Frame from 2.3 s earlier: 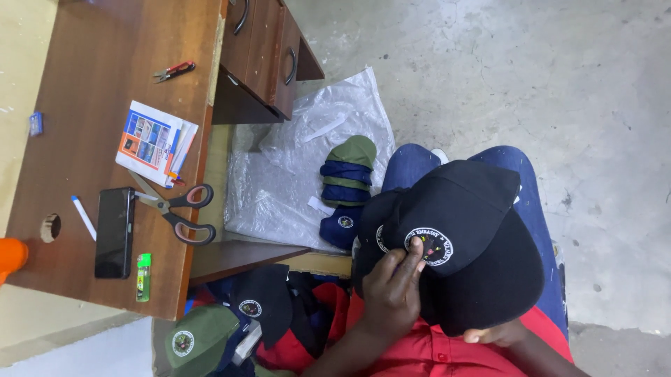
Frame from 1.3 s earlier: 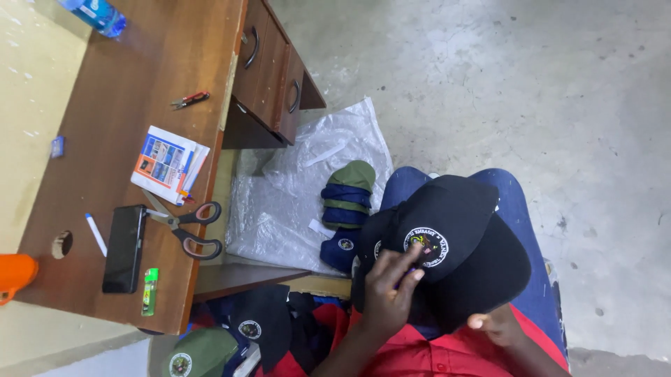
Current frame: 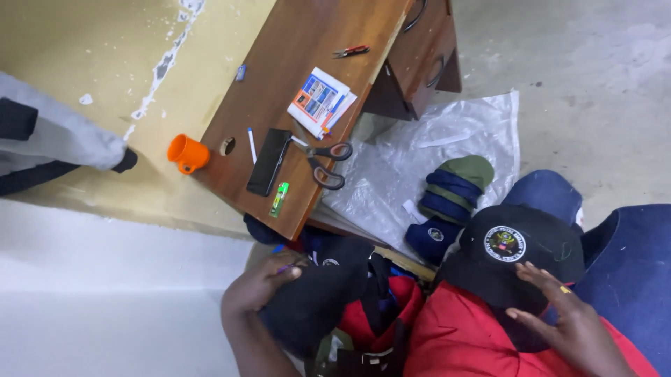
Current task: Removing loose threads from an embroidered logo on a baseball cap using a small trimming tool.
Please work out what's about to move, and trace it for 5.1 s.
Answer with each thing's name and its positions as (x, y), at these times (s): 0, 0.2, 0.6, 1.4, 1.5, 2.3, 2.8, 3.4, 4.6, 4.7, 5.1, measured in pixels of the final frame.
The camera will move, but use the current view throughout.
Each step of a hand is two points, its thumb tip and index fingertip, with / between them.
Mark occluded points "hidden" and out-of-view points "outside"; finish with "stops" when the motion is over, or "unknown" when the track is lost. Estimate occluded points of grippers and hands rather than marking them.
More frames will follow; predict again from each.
black baseball cap with round logo: (299, 309) (285, 312) (315, 270) stops
black baseball cap with round logo: (514, 257) (509, 255) (503, 258) (519, 257) (522, 261) (532, 258) (531, 258) (528, 212) (580, 254) (574, 251) (558, 250)
small purple thread trimmer: (285, 269) (313, 262) (381, 244) (492, 214) (498, 216) (498, 227) (515, 227) hidden (502, 260) hidden hidden
left hand: (300, 265)/(309, 262) (254, 271)/(251, 271) (388, 291)/(399, 291) (501, 210)/(509, 207) (503, 212)/(511, 209) (510, 240)/(526, 218) (512, 236)/(524, 215) (481, 235)/(481, 233) (512, 261)/(512, 222) (521, 274)/(525, 239) (517, 279)/(521, 250)
right hand: (511, 320)/(516, 270) (509, 316)/(513, 271) (492, 324)/(494, 280) (533, 240)/(534, 228) (537, 241)/(537, 236) (544, 239)/(542, 251) (557, 241)/(551, 245) (637, 240)/(664, 215) (625, 299)/(578, 263) (630, 292)/(577, 258) (618, 288)/(570, 262)

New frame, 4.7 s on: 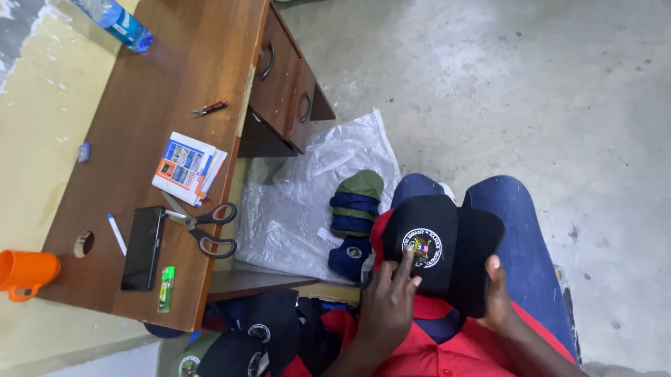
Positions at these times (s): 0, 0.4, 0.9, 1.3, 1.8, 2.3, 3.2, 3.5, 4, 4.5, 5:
left hand: (416, 279)/(408, 247) (416, 284)/(409, 257) (417, 281)/(411, 258) (418, 280)/(416, 258) (415, 281)/(412, 261) (414, 280)/(411, 261) (415, 285)/(409, 262) (410, 291)/(403, 267) (416, 290)/(409, 265) stops
right hand: (493, 259)/(454, 242) (486, 258)/(452, 246) (483, 254)/(440, 247) (481, 252)/(437, 242) (479, 259)/(439, 249) (483, 263)/(442, 251) (460, 273)/(431, 247) (468, 266)/(437, 252) (462, 269)/(440, 246) (460, 272)/(438, 245) (468, 271)/(436, 254)

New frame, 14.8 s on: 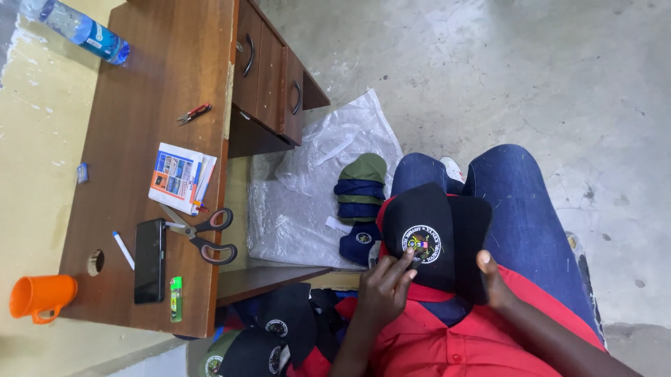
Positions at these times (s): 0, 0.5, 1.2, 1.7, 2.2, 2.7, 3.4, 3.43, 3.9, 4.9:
right hand: (480, 250)/(438, 236) (479, 250)/(442, 232) (480, 249)/(440, 233) (475, 256)/(442, 230) (478, 253)/(443, 234) (466, 244)/(430, 228) (465, 245)/(435, 229) (465, 244)/(435, 231) (469, 239)/(434, 234) (464, 267)/(437, 232)

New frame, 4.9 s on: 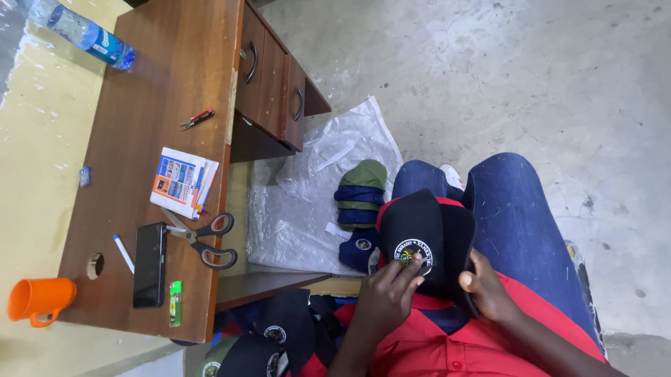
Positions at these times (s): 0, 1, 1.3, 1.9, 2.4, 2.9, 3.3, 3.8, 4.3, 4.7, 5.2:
small purple thread trimmer: hidden hidden hidden hidden hidden hidden hidden (392, 272) (372, 263) (377, 268) (380, 270)
left hand: (419, 279)/(420, 255) (414, 276)/(418, 259) (409, 277)/(401, 256) (419, 276)/(411, 256) (409, 274)/(399, 257) (407, 274)/(400, 257) (413, 268)/(400, 251) (402, 263)/(391, 240) (379, 273)/(385, 254) (386, 273)/(387, 255) (391, 272)/(389, 254)
right hand: (464, 275)/(436, 240) (460, 285)/(434, 244) (467, 286)/(425, 247) (465, 294)/(429, 245) (462, 299)/(430, 249) (465, 301)/(430, 253) (466, 305)/(424, 270) (445, 277)/(430, 239) (451, 266)/(426, 234) (453, 264)/(430, 232) (454, 260)/(427, 233)

